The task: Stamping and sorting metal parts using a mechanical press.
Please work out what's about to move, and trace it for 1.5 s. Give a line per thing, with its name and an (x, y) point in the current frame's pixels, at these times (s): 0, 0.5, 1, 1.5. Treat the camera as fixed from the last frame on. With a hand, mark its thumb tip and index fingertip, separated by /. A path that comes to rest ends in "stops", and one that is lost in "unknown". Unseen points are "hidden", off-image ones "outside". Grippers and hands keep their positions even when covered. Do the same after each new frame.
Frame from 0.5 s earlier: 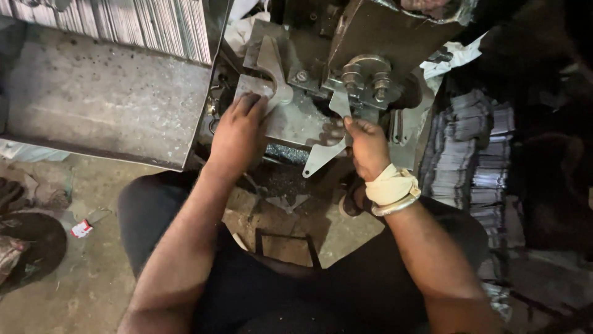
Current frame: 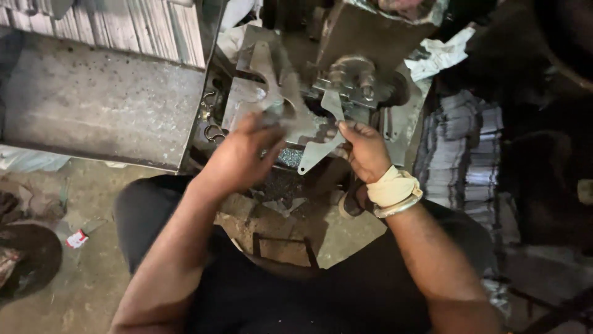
flat boomerang-shaped metal plate: (334, 135) (420, 108) (417, 110) (412, 114)
flat boomerang-shaped metal plate: (298, 117) (333, 128) (339, 127) (318, 149)
left hand: (279, 145)/(285, 125) (312, 171)/(325, 152) (318, 168)/(330, 147) (312, 163)/(313, 137)
right hand: (344, 124)/(338, 127) (428, 106)/(428, 107) (416, 94)/(420, 91) (338, 163)/(334, 152)

